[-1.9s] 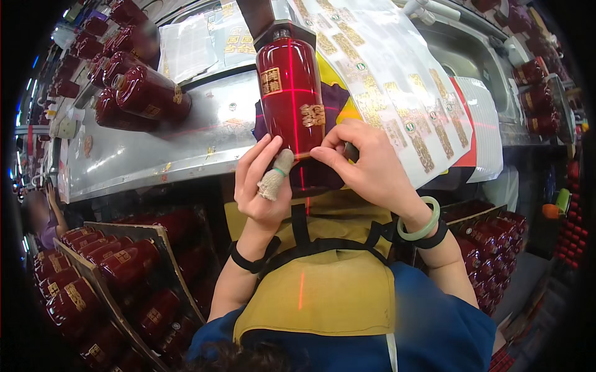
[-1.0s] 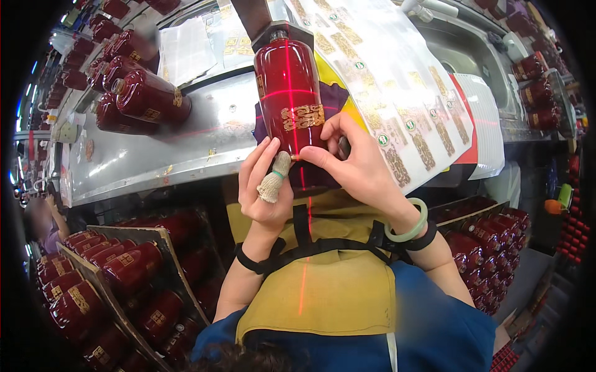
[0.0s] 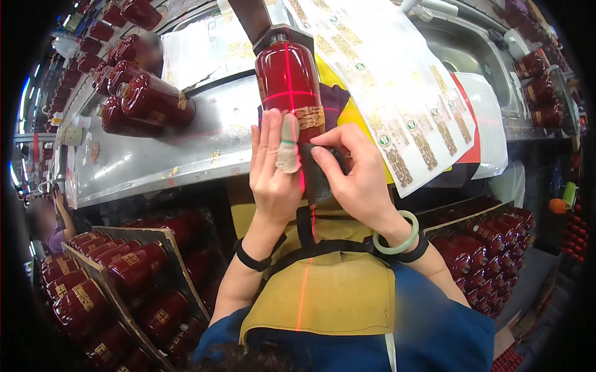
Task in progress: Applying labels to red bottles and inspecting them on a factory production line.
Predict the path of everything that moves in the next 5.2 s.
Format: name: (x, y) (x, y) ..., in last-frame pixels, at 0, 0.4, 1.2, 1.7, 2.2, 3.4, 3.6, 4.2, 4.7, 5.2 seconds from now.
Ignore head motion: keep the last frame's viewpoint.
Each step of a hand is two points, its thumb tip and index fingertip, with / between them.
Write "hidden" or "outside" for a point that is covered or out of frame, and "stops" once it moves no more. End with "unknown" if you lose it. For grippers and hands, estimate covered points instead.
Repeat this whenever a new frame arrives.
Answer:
red bottle with gold labels: (290, 93) (290, 93) (288, 95) (289, 100) (289, 101) (519, 60) (516, 54) (517, 57) (524, 53) (524, 53)
dark green scraper card: (322, 171) (325, 170) (328, 167) (342, 163) (361, 132) hidden hidden hidden (528, 78) (440, 35)
left hand: (295, 153)/(288, 121) (297, 150)/(298, 119) (296, 154)/(292, 121) (286, 156)/(273, 124) (268, 74)/(262, 77) (284, 88)/(288, 59) (258, 83)/(264, 64) (77, 79)/(72, 88) (120, 82)/(112, 77) unknown
right hand: (318, 154)/(320, 148) (329, 151)/(332, 144) (331, 148)/(334, 143) (343, 139)/(346, 138) (362, 113)/(354, 103) (530, 56)/(530, 58) (527, 49)/(528, 52) (523, 37)/(529, 34) (517, 69)/(517, 49) (381, 38)/outside

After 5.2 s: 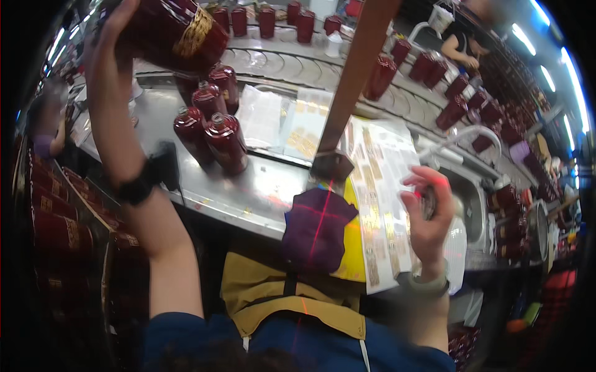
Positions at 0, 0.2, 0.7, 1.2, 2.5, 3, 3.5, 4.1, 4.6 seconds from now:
red bottle with gold labels: (175, 33) (309, 182) (333, 210) (335, 207) stops
dark green scraper card: (427, 202) (377, 235) (349, 238) hidden (432, 294) (438, 292) hidden hidden hidden
translucent cover sheet: (455, 253) (455, 253) (455, 253) (455, 253) (452, 255) (452, 254) (450, 255) (488, 291) hidden
left hand: (147, 9)/outside (256, 112)/(275, 102) (325, 164)/(337, 179) (325, 158)/(334, 174) (304, 194)/(299, 177) (305, 196)/(301, 177) stops
right hand: (397, 194)/(413, 169) (333, 257)/(367, 187) (319, 254)/(352, 200) (312, 246)/(345, 196) (428, 292)/(436, 290) (433, 291)/(437, 292) (450, 279)/(454, 277) (511, 281)/(512, 282) (471, 247)/(473, 250)

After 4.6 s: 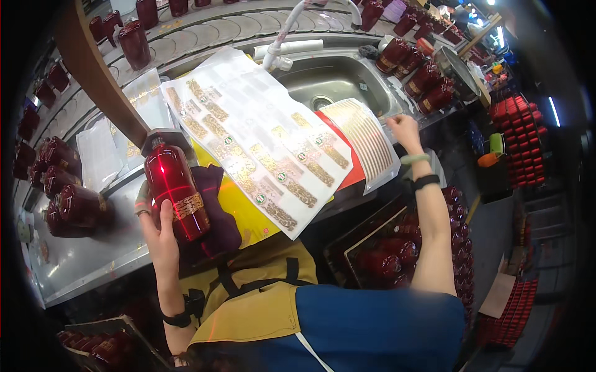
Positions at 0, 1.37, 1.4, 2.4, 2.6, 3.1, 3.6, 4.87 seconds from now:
left hand: (163, 200)/(150, 179) (197, 232)/(158, 206) (196, 232)/(159, 206) (190, 234)/(166, 211) (190, 234)/(167, 211) unknown
right hand: (387, 120)/(392, 121) (326, 140)/(327, 144) (314, 155)/(316, 157) (209, 229)/(219, 227) stops

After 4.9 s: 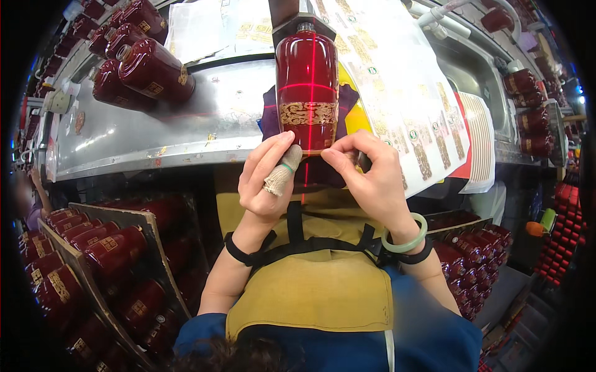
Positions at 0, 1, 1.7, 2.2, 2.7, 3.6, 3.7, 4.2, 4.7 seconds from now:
dark green scraper card: (363, 161) (366, 164) (366, 162) (363, 160) (363, 159) (372, 157) (372, 157) (378, 156) (382, 156)
thin gold strip label: (312, 152) (310, 154) (312, 153) (310, 154) (313, 152) (326, 150) (324, 151) stops
left hand: (295, 149)/(292, 142) (294, 152)/(273, 115) (294, 149)/(274, 113) (291, 148)/(273, 113) (298, 155)/(296, 141) (305, 148)/(304, 142) (305, 148)/(302, 140) (285, 150)/(285, 140) (291, 150)/(288, 140)
right hand: (325, 153)/(337, 157) (328, 157)/(338, 159) (330, 154)/(339, 156) (327, 153)/(340, 155) (326, 149)/(340, 154) (339, 151)/(347, 153) (339, 149)/(347, 151) (344, 153)/(353, 155) (347, 152)/(358, 153)

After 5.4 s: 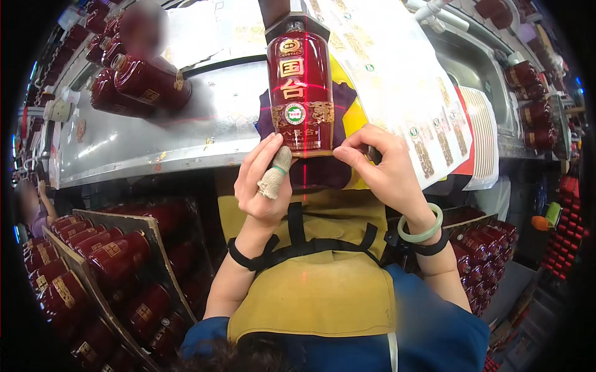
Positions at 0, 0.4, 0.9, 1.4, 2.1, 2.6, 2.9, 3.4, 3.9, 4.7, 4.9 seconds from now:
dark green scraper card: (372, 155) (376, 154) (377, 159) (378, 154) (375, 155) (371, 155) (374, 156) (397, 173) (410, 167) (395, 159) (388, 159)
thin gold strip label: (313, 153) (323, 153) (313, 154) (320, 152) (315, 153) (315, 152) (312, 154) (324, 154) (332, 157) (333, 150) (328, 150)
left hand: (288, 151)/(281, 142) (302, 151)/(288, 138) (282, 151)/(281, 143) (291, 151)/(288, 140) (284, 153)/(285, 146) (295, 149)/(292, 140) (289, 153)/(280, 135) (293, 155)/(282, 142) (286, 153)/(282, 140) (300, 150)/(290, 141) (298, 149)/(295, 144)
right hand: (337, 153)/(348, 153) (341, 151)/(351, 151) (338, 158)/(349, 157) (343, 150)/(352, 152) (339, 152)/(348, 152) (336, 151)/(344, 150) (337, 154)/(346, 152) (353, 171)/(362, 170) (375, 160)/(384, 162) (360, 154)/(371, 156) (353, 153)/(364, 154)

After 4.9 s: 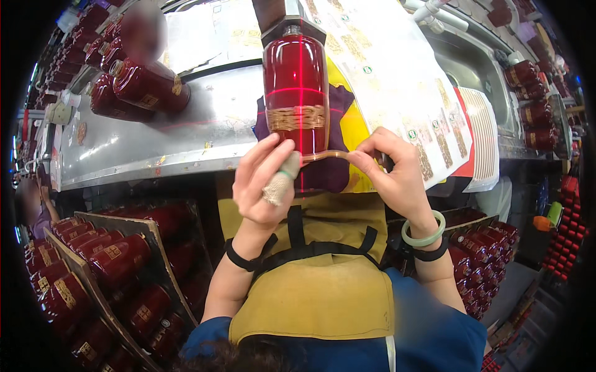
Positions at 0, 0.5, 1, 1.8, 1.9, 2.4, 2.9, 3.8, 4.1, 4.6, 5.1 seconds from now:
dark green scraper card: (386, 163) (382, 167) (376, 160) (369, 156) (369, 156) (365, 157) (361, 156) (351, 152) (353, 148) (356, 149) (347, 159)
thin gold strip label: (325, 154) (317, 160) (321, 157) (316, 157) (318, 156) (309, 157) (306, 157) (303, 157) (306, 157) (295, 158) (307, 155)
left hand: (295, 153)/(291, 149) (281, 158)/(283, 151) (295, 158)/(290, 144) (294, 157)/(284, 141) (298, 156)/(293, 143) (287, 157)/(280, 144) (289, 154)/(285, 144) (286, 154)/(283, 143) (285, 155)/(282, 142) (298, 164)/(290, 146) (294, 162)/(286, 133)
right hand: (350, 157)/(361, 158) (344, 164)/(355, 164) (341, 156)/(352, 156) (335, 154)/(344, 153) (334, 153)/(343, 152) (330, 155)/(339, 155) (325, 155)/(334, 152) (316, 153)/(330, 150) (316, 152)/(327, 145) (326, 143)/(325, 143) (349, 141)/(344, 131)

